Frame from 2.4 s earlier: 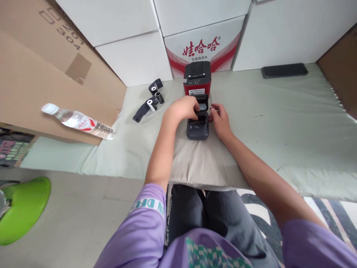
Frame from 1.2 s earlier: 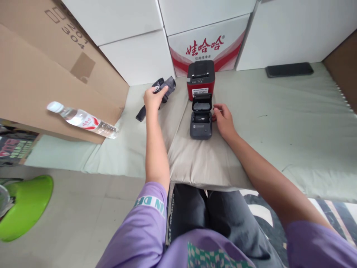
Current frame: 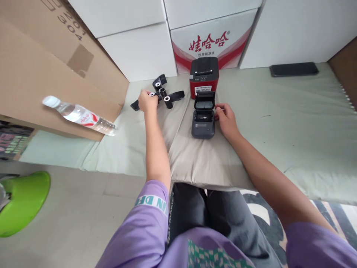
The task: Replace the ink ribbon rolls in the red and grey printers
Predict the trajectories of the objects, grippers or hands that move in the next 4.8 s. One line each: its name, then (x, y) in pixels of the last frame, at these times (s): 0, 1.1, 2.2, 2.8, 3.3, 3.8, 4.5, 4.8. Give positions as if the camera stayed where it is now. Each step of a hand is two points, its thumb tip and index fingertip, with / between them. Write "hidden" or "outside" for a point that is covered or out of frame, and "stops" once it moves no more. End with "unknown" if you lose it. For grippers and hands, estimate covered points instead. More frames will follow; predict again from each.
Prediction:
black ribbon roll with white core: (152, 97) (208, 100) (216, 109) (214, 114) (211, 116) (208, 114) (207, 116) hidden
left hand: (155, 98)/(151, 93) (204, 104)/(204, 94) (207, 111)/(212, 106) (205, 116)/(207, 114) (205, 118)/(206, 114) (203, 116)/(198, 114) (208, 102)/(205, 105) (199, 101)/(198, 99)
right hand: (215, 106)/(214, 108) (216, 106)/(214, 108) (215, 106)/(213, 108) (214, 108)/(213, 108) (214, 109)/(212, 109) (214, 107)/(213, 109) (220, 105)/(212, 109) (211, 113)/(212, 110)

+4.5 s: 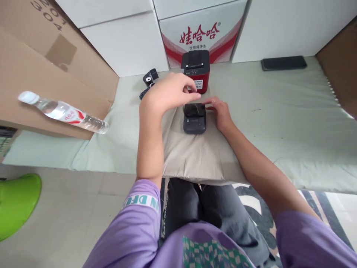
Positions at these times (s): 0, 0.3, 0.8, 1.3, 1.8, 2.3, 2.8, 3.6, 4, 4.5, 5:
left hand: (197, 96)/(194, 98) (189, 95)/(188, 93) (185, 105)/(186, 104) (192, 111)/(193, 111) (189, 109)/(186, 107) (193, 110)/(194, 110) (200, 103)/(194, 108) (186, 115)/(190, 105) (190, 113)/(191, 104) (190, 114)/(191, 105) (173, 92)/(181, 99)
right hand: (210, 99)/(203, 103) (202, 108)/(203, 105) (200, 112)/(200, 101) (200, 111)/(197, 101) (200, 109)/(197, 104) (199, 109)/(197, 103) (199, 110)/(196, 101) (198, 113)/(195, 100) (199, 110)/(198, 99) (198, 109)/(195, 101) (202, 108)/(200, 98)

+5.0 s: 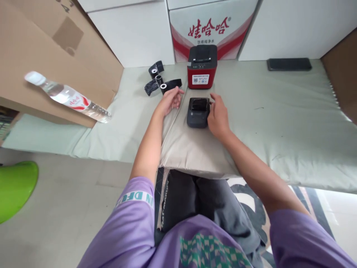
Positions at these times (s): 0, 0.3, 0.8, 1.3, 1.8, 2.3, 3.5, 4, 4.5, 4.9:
grey portable printer: (198, 114) (195, 110) (201, 105) (233, 65) (232, 71) stops
red printer with black lid: (202, 67) (202, 67) (202, 67) (202, 67) (202, 67) (202, 67) (203, 94) stops
left hand: (179, 84)/(186, 93) (179, 85)/(183, 92) (178, 88)/(181, 92) (178, 88)/(182, 91) (178, 85)/(180, 86) (193, 63)/(195, 66) (186, 94)/(184, 98) (187, 89)/(187, 93) unknown
right hand: (207, 102)/(206, 92) (187, 120)/(206, 94) (193, 116)/(212, 91) (224, 71)/(252, 51) (221, 65)/(244, 46) (195, 76)/(215, 61) (195, 111)/(217, 92) (195, 111)/(217, 91) (196, 111)/(217, 91) (199, 110)/(218, 90)

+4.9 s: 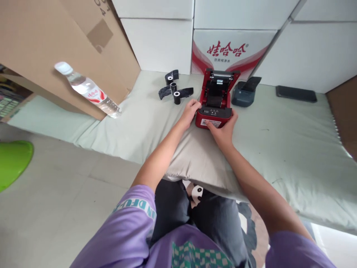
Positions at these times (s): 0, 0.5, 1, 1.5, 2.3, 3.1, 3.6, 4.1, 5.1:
black ribbon roll with white core: (214, 100) (214, 100) (214, 97) (214, 100) (212, 99) (225, 82) (213, 90) (203, 105) (159, 89)
left hand: (202, 102)/(197, 108) (195, 98)/(197, 106) (198, 99)/(196, 107) (199, 98)/(197, 107) (199, 99)/(197, 107) (198, 100)/(197, 106) (196, 98)/(195, 103) (198, 99)/(201, 101) (168, 85)/(161, 90)
right hand: (208, 121)/(229, 106) (231, 103)/(224, 101) (219, 106)/(218, 103) (223, 109)/(218, 107) (218, 107)/(215, 106) (227, 95)/(223, 83) (215, 96)/(209, 89) (205, 105)/(205, 103) (205, 84)/(203, 83)

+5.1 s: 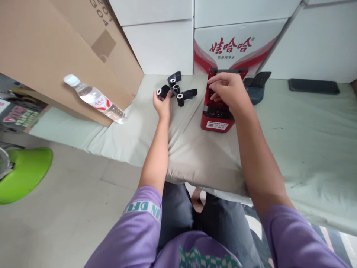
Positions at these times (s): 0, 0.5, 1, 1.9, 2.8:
black ribbon roll with white core: (162, 93) (163, 95) (165, 91) (171, 87) hidden
left hand: (171, 88)/(164, 94) (167, 89)/(165, 95) (170, 82)/(164, 93) (177, 82)/(171, 88) (177, 90)/(175, 89)
right hand: (209, 84)/(206, 84) (195, 98)/(190, 100) (176, 124)/(174, 125) stops

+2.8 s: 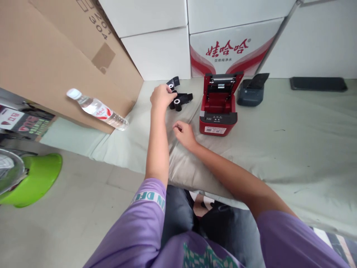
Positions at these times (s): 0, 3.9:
left hand: (175, 96)/(173, 95) (218, 99)/(212, 105)

